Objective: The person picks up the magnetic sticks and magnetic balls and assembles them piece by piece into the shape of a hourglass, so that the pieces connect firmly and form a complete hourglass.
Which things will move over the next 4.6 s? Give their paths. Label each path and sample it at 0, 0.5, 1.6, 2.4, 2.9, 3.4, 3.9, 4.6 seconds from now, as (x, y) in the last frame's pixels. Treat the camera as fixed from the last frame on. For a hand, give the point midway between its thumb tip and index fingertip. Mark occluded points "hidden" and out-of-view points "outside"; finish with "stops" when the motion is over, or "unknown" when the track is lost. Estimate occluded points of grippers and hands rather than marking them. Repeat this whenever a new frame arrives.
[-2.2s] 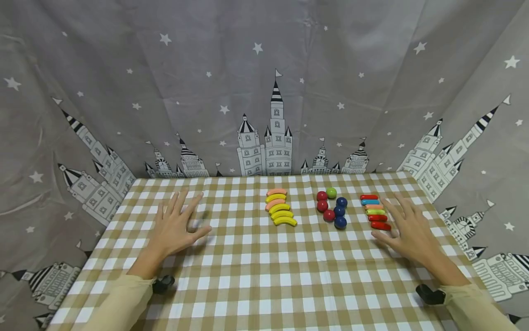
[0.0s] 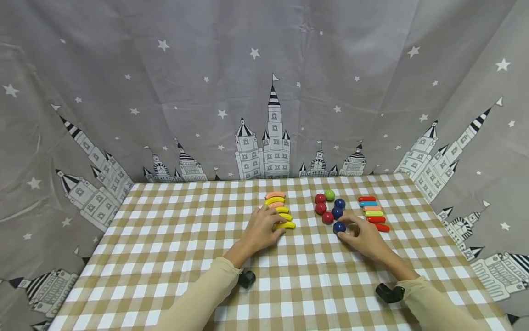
yellow curved magnetic stick: (285, 224) (285, 229) (274, 233) (275, 237) (273, 237) (272, 238) (268, 240) (260, 250)
blue magnetic ball: (339, 228) (339, 229) (305, 235) (291, 237) (288, 238) (286, 238) (281, 236) (275, 238)
left hand: (276, 225) (277, 228) (266, 233) (268, 237) stops
right hand: (328, 227) (328, 229) (294, 235) (280, 236) (277, 236) (276, 235) (280, 229) (277, 216)

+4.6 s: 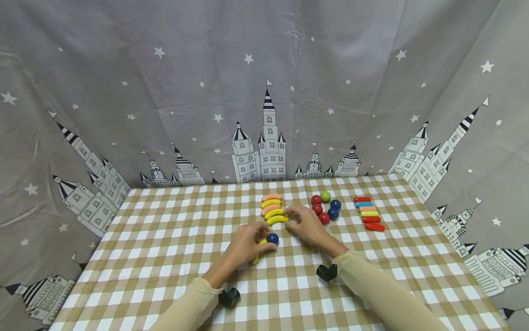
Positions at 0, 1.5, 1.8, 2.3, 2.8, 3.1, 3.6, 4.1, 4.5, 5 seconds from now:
yellow curved magnetic stick: (278, 219) (289, 222) (291, 223) (287, 227) (278, 232) stops
blue magnetic ball: (272, 239) (260, 236) (260, 235) (261, 235) (263, 235) (263, 235) (262, 236) (262, 238) stops
left hand: (263, 239) (252, 235) (252, 236) (253, 235) (255, 235) (255, 235) (257, 234) (257, 237) stops
right hand: (274, 218) (277, 222) (277, 224) (276, 228) (268, 231) (267, 232) (267, 231) (272, 229) (294, 218) (316, 211)

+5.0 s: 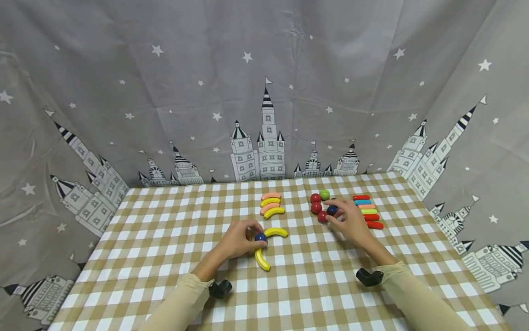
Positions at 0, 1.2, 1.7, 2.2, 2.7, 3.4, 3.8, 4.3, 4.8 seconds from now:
yellow curved magnetic stick: (277, 232) (275, 232) (274, 232) (269, 230) stops
blue magnetic ball: (332, 211) (333, 212) (333, 213) (334, 217) (332, 220) (309, 227) (295, 230) (290, 231) (282, 230)
left hand: (255, 239) (266, 232) (266, 232) (263, 231) (261, 230) stops
right hand: (315, 210) (322, 212) (322, 212) (323, 215) (322, 220) (299, 228) (285, 231) (279, 230) (271, 229)

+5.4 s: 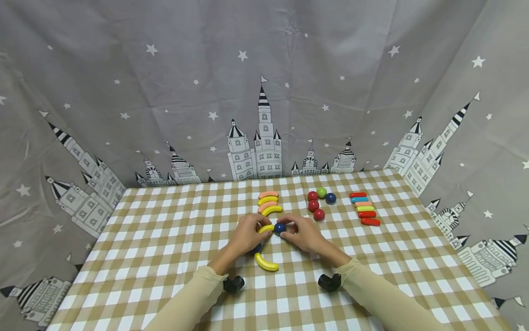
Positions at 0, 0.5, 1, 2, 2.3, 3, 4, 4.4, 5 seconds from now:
yellow curved magnetic stick: (264, 264) (264, 265) (269, 267) (272, 268) (272, 268) (274, 268) (279, 265) (284, 263) (286, 263)
yellow curved magnetic stick: (264, 229) (259, 230) (253, 236) (251, 240) (251, 241) (251, 242) (253, 246) (255, 247) (256, 250)
yellow curved magnetic stick: (272, 209) (272, 209) (272, 209) (280, 214) (280, 215) (282, 220) (278, 226) stops
blue magnetic ball: (256, 248) (253, 252) (253, 257) (253, 261) (253, 261) (255, 262) (260, 263) (265, 262) (267, 264)
blue magnetic ball: (280, 228) (274, 227) (266, 229) (262, 229) stops
right hand: (269, 228) (271, 215) (264, 210) (267, 214) (267, 216) (269, 220) (266, 227) stops

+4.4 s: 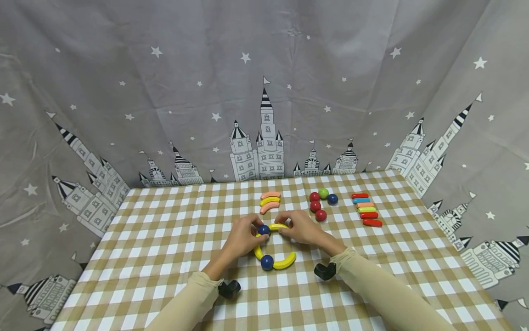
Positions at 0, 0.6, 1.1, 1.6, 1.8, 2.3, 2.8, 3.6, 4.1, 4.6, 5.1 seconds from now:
yellow curved magnetic stick: (257, 247) (258, 250) (259, 252) (260, 252) (260, 252) (260, 252) (260, 253) (260, 253) (261, 255) (260, 259) (262, 261)
blue magnetic ball: (267, 262) (269, 264) (273, 265) (273, 265) (274, 265) (274, 265) (274, 265) (274, 266) (274, 266) (278, 267) (280, 268)
left hand: (256, 231) (258, 231) (259, 234) (261, 233) (261, 233) (261, 234) (259, 234) (265, 231) (271, 231) (265, 231) (262, 233)
right hand: (267, 227) (266, 228) (268, 230) (291, 213) (301, 212) (306, 215) (308, 217) stops

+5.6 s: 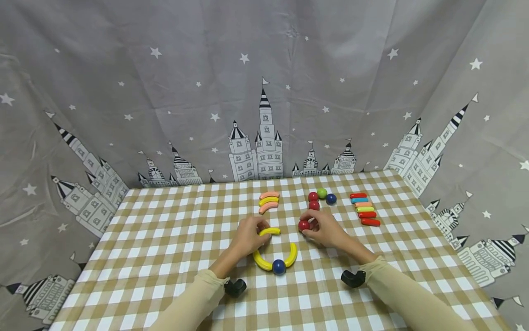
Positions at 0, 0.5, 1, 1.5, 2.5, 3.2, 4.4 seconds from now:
yellow curved magnetic stick: (293, 256) (292, 255) (292, 256) (292, 256) (296, 244) (295, 240) (293, 233)
yellow curved magnetic stick: (261, 262) (260, 262) (260, 262) (260, 262) (279, 267) (282, 267) (291, 264)
yellow curved magnetic stick: (269, 231) (268, 231) (268, 230) (267, 230) (266, 237) (267, 237) (266, 245)
blue magnetic ball: (279, 267) (278, 266) (278, 267) (279, 267) (296, 259) (298, 257) (301, 249)
red magnetic ball: (303, 225) (289, 231) (284, 232) (283, 232) (281, 231) (280, 231) (276, 230)
left hand: (260, 231) (259, 230) (260, 230) (264, 229) (261, 235) (272, 231) (268, 229)
right hand: (292, 226) (276, 232) (271, 233) (275, 232) (280, 233) (280, 234) (279, 229)

